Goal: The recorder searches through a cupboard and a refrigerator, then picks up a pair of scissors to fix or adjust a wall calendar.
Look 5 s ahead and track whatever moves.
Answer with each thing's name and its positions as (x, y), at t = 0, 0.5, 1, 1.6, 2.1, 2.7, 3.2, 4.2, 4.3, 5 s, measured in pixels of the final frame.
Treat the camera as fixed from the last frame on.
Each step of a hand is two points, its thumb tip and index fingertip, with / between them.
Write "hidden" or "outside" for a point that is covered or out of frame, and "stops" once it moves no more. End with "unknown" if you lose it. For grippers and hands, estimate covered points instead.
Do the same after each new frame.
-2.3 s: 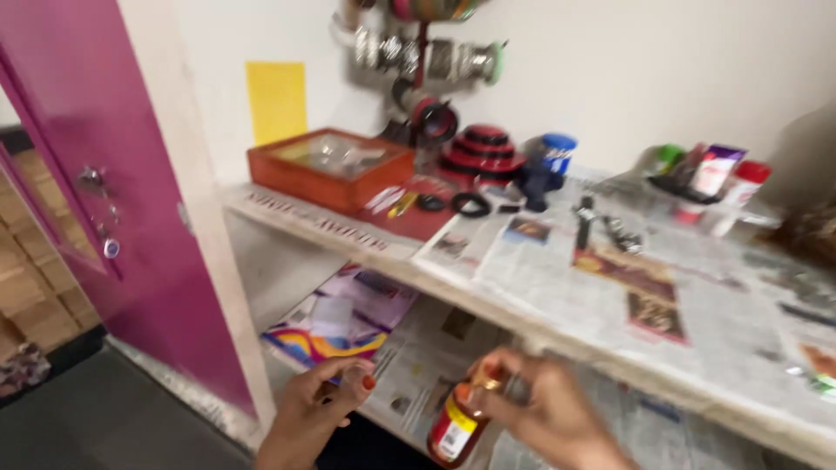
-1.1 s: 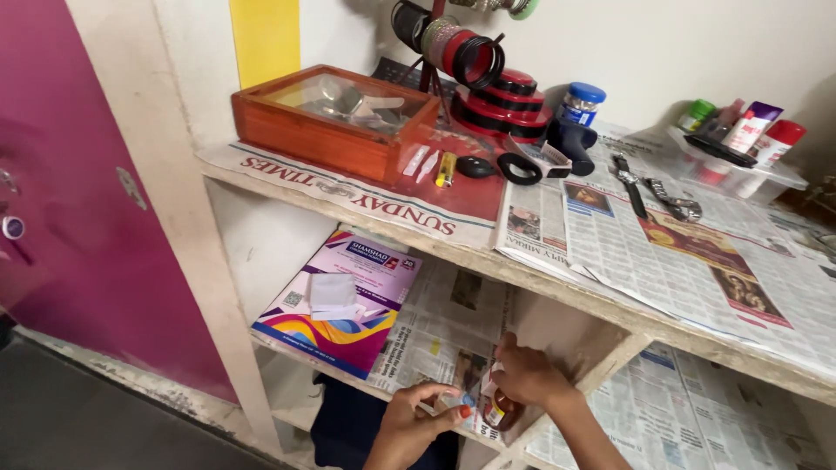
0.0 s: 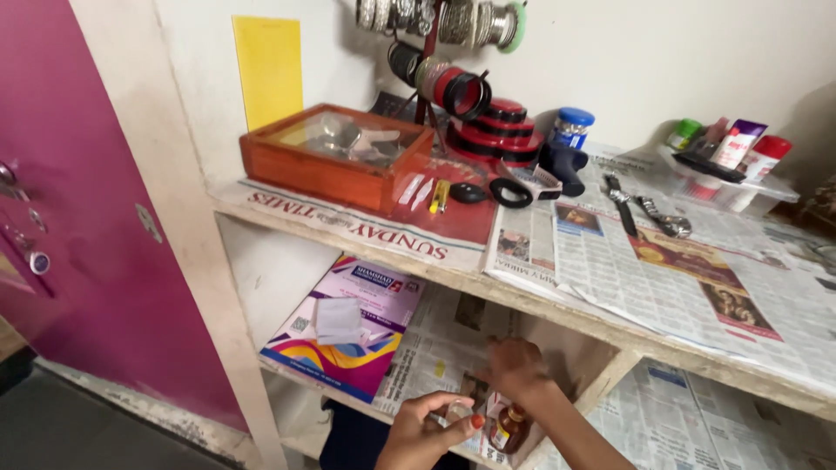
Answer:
small clear measuring cup: (458, 415) (492, 300) (508, 239) (503, 246) (525, 249) (494, 273) (500, 279) (617, 189) (618, 193) (620, 200)
pale pink fitness band: (536, 184) (536, 184) (536, 184) (593, 123) (716, 242) (743, 247) stops
small black pouch: (707, 167) (707, 167) (707, 167) (707, 167) (707, 167) (707, 167) (680, 146) (647, 198) (641, 185) (671, 186)
left hand: (474, 426)/(468, 407) (515, 317)/(501, 291) (533, 239)/(512, 239) (527, 241)/(500, 241) (552, 249)/(528, 248) (517, 274)/(500, 273) (534, 272)/(516, 269) (652, 188)/(607, 182) (653, 192)/(610, 187) (655, 204)/(616, 195)

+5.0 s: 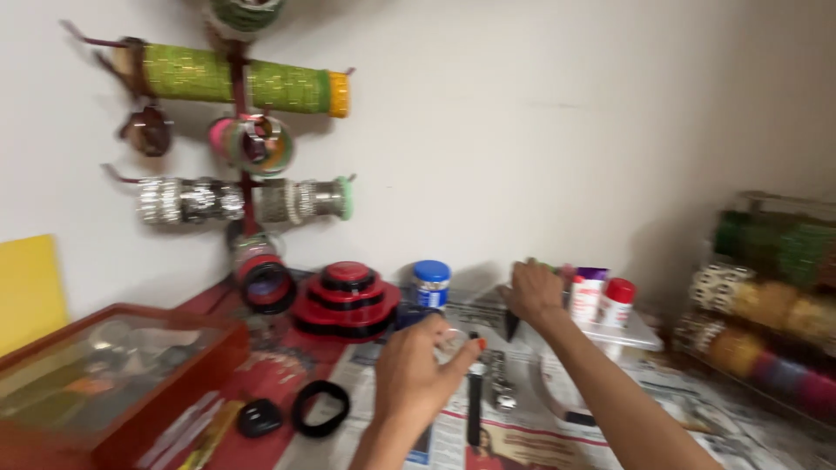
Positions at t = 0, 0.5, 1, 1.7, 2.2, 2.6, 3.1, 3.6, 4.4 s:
small clear measuring cup: (452, 345) (467, 353) (465, 346) (510, 374) (497, 367) (502, 372) (507, 366) (569, 376) (690, 396)
bunch of metal keys: hidden hidden hidden (698, 396) (698, 396) (705, 396) (751, 414) stops
left hand: (481, 346)/(451, 338) (489, 355)/(460, 346) (494, 350)/(464, 335) (535, 385)/(508, 361) (520, 378)/(489, 364) (529, 384)/(499, 369) (545, 381)/(516, 359) outside (734, 405)/(704, 410)
right hand: (501, 291)/(521, 283) (500, 319)/(502, 299) (474, 329)/(474, 321) (724, 441)/(760, 446) (768, 425)/(832, 455) (702, 405)/(731, 413) outside outside outside

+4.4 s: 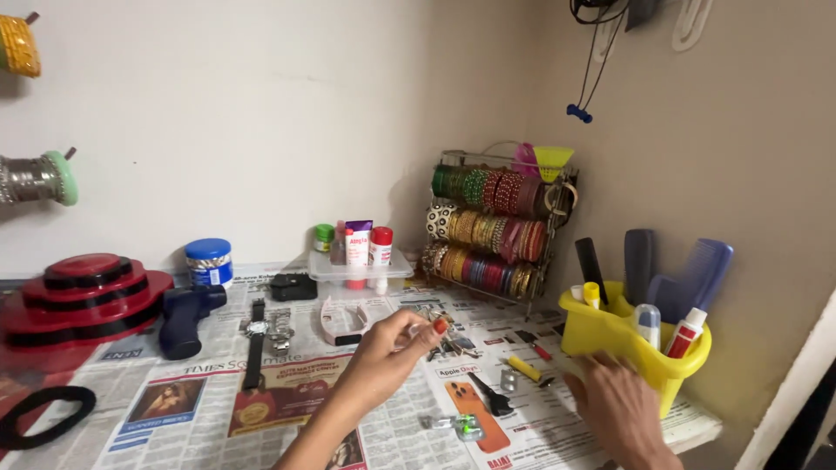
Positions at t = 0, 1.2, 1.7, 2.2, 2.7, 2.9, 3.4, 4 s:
small clear measuring cup: (421, 332) (398, 342) (397, 350) (408, 356) (267, 372) outside outside outside
foil pill blister strips: (456, 424) (456, 420) (542, 329) (506, 327) (472, 325) (275, 366) outside outside
left hand: (442, 330)/(433, 339) (436, 337)/(409, 351) (434, 344)/(406, 357) (439, 352)/(410, 362) (290, 371)/(274, 375) outside outside outside
right hand: (565, 375)/(580, 378) (464, 437)/(461, 406) (545, 299)/(528, 316) (503, 379)/(503, 374) (477, 282)/(480, 325) (318, 304)/(314, 350) outside outside

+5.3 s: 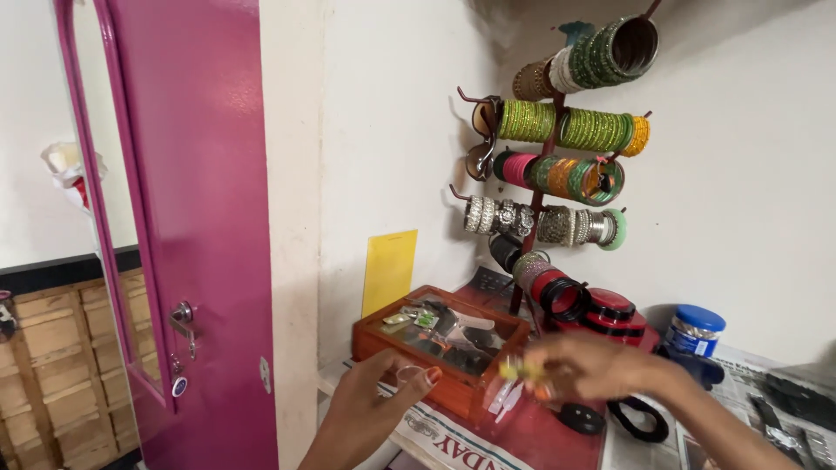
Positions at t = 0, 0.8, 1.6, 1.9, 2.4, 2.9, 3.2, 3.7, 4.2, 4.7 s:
small clear measuring cup: (410, 380) (414, 390) (437, 390) (410, 387) (427, 394) (387, 398) (387, 397) (411, 403) (518, 407) (604, 414)
slim yellow cutter: (522, 371) (489, 313) stops
small white sachets: (504, 397) (505, 401) (537, 310) (554, 327) (567, 393) (466, 304) (468, 279) (516, 301) (825, 358) outside
key with black fob: (580, 418) (580, 418) (580, 418) (580, 418) (579, 410) (474, 327) stops
left hand: (424, 376)/(409, 387) (432, 386)/(419, 397) (456, 384)/(444, 389) (430, 381)/(420, 390) (444, 387)/(434, 394) (404, 389)/(396, 399) (406, 392)/(394, 397) (430, 401)/(415, 412) (544, 406)/(528, 404) (633, 416)/(620, 411)
right hand: (538, 397)/(536, 383) (533, 397)/(511, 386) (536, 337)/(535, 328) (550, 341)/(573, 355) (576, 431)/(569, 379) (469, 325)/(472, 311) (463, 293)/(465, 285) (511, 315)/(513, 299) (771, 341)/(796, 405) outside

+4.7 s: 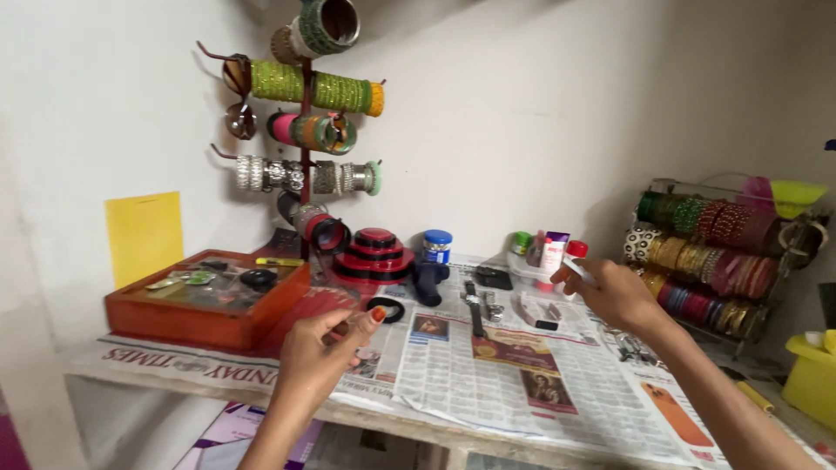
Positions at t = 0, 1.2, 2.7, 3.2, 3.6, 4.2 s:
small white sachets: (576, 269) (517, 250) outside outside hidden hidden
left hand: (371, 320)/(370, 320) (369, 349)/(353, 361) unknown
right hand: (569, 276)/(561, 281) (500, 262)/(485, 262) outside outside unknown

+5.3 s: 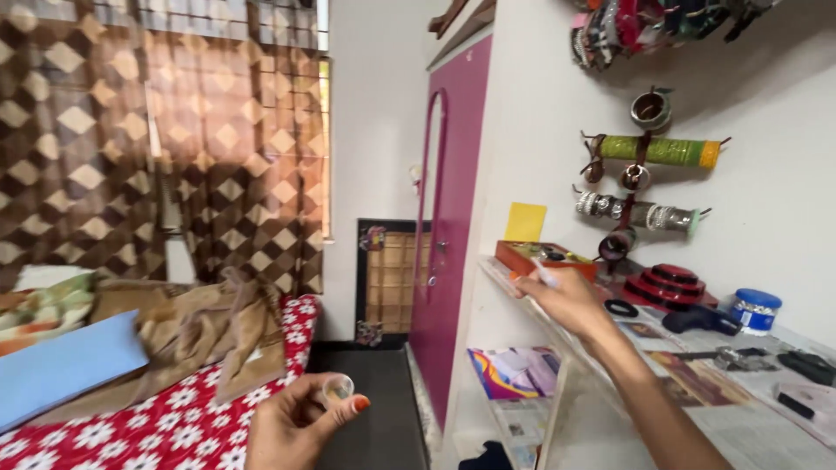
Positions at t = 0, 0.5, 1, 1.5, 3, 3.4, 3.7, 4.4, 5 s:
small clear measuring cup: (337, 390) (392, 308) (350, 325) (319, 339) hidden hidden hidden hidden hidden
small white sachets: (545, 274) (547, 239) (534, 236) (562, 265) outside hidden hidden hidden hidden
left hand: (355, 403)/(343, 386) (405, 316)/(397, 308) (363, 322)/(349, 318) (334, 336)/(321, 335) unknown
right hand: (518, 282)/(520, 298) (534, 238)/(536, 250) (525, 244)/(538, 242) (560, 269)/(572, 262) outside unknown

